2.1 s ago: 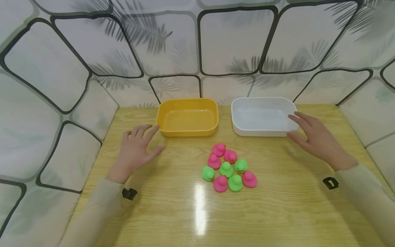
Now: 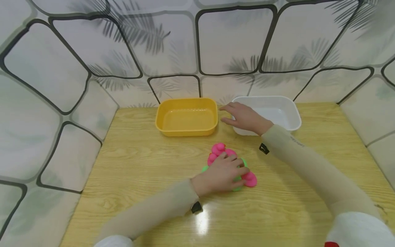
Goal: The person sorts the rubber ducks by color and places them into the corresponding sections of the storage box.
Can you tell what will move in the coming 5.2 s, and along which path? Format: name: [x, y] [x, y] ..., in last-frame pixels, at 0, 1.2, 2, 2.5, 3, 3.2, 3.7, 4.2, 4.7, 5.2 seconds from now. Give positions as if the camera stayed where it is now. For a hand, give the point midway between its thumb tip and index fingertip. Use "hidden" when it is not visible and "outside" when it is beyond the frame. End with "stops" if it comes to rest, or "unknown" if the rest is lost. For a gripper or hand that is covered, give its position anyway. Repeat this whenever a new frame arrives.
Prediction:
pink rubber duck: [250, 180] [253, 181] [224, 145] [205, 125] [191, 116] [186, 114] [182, 116] [180, 120] stops
left hand: [247, 178] [252, 177] [224, 142] [203, 121] [190, 113] [185, 111] [180, 114] [180, 115] [187, 123] [202, 146]

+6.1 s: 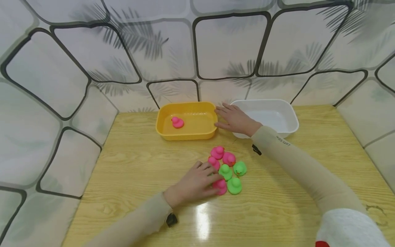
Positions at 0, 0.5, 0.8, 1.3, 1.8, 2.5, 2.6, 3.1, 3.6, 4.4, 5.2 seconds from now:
pink rubber duck: [220, 187] [221, 188] [221, 189] [217, 183] [205, 161] [193, 134] [192, 131] [191, 118] [187, 116] [189, 123] [188, 123]
left hand: [222, 185] [223, 186] [223, 187] [219, 179] [206, 157] [194, 132] [193, 128] [191, 115] [187, 113] [190, 122] [202, 143]

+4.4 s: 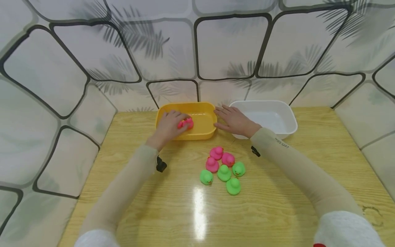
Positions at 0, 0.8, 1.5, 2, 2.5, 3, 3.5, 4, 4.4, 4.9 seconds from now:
pink rubber duck: [212, 165] [212, 165] [212, 165] [213, 165] [213, 165] [212, 165] [208, 160] [193, 142] [182, 131] [176, 124]
left hand: [190, 122] [202, 144] [211, 159] [213, 162] [212, 162] [211, 161] [207, 155] [191, 139] [181, 129] [174, 121]

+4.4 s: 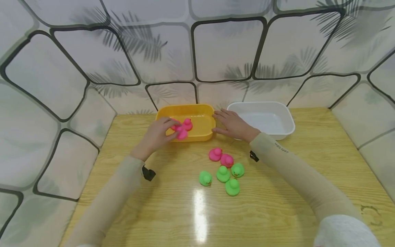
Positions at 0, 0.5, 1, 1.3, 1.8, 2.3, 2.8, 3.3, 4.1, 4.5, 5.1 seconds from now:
pink rubber duck: [181, 132] [174, 126] [173, 131] stops
pink rubber duck: [215, 154] [215, 154] [215, 154] [215, 154] [215, 154] [215, 154] [216, 154] [213, 154] [198, 138] [186, 126] [184, 125]
left hand: [180, 130] [173, 123] [177, 127] [184, 132] [203, 147] [215, 153] [218, 153] [215, 153] [199, 137] [188, 126] [185, 123]

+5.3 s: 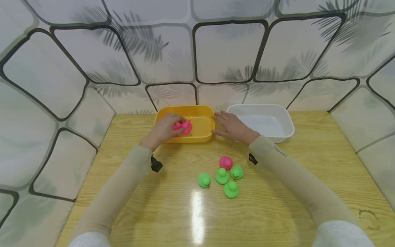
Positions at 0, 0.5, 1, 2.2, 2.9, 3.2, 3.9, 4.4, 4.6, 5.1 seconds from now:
pink rubber duck: [226, 163] [226, 163] [226, 163] [226, 163] [225, 158] [218, 152] [196, 125] [186, 114] [184, 111] [183, 115]
left hand: [185, 126] [190, 133] [204, 147] [229, 162] [228, 157] [221, 152] [198, 124] [189, 113] [186, 110] [183, 110]

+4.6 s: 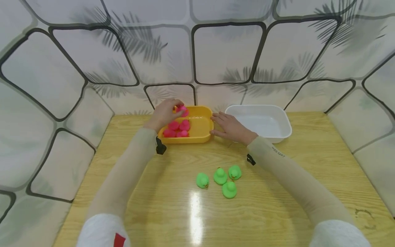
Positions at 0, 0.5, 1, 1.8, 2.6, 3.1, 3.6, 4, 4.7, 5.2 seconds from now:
green rubber duck: [202, 180] [202, 180] [202, 180] [202, 180] [202, 180] [203, 182] [210, 174] [229, 157] [248, 123] [246, 121]
left hand: [185, 111] [182, 110] [180, 118] [200, 126] [217, 123] [222, 122] [227, 122] stops
right hand: [211, 125] [211, 125] [211, 125] [214, 133] [203, 179] [203, 185] [211, 177] [228, 160] [248, 125] [247, 122]

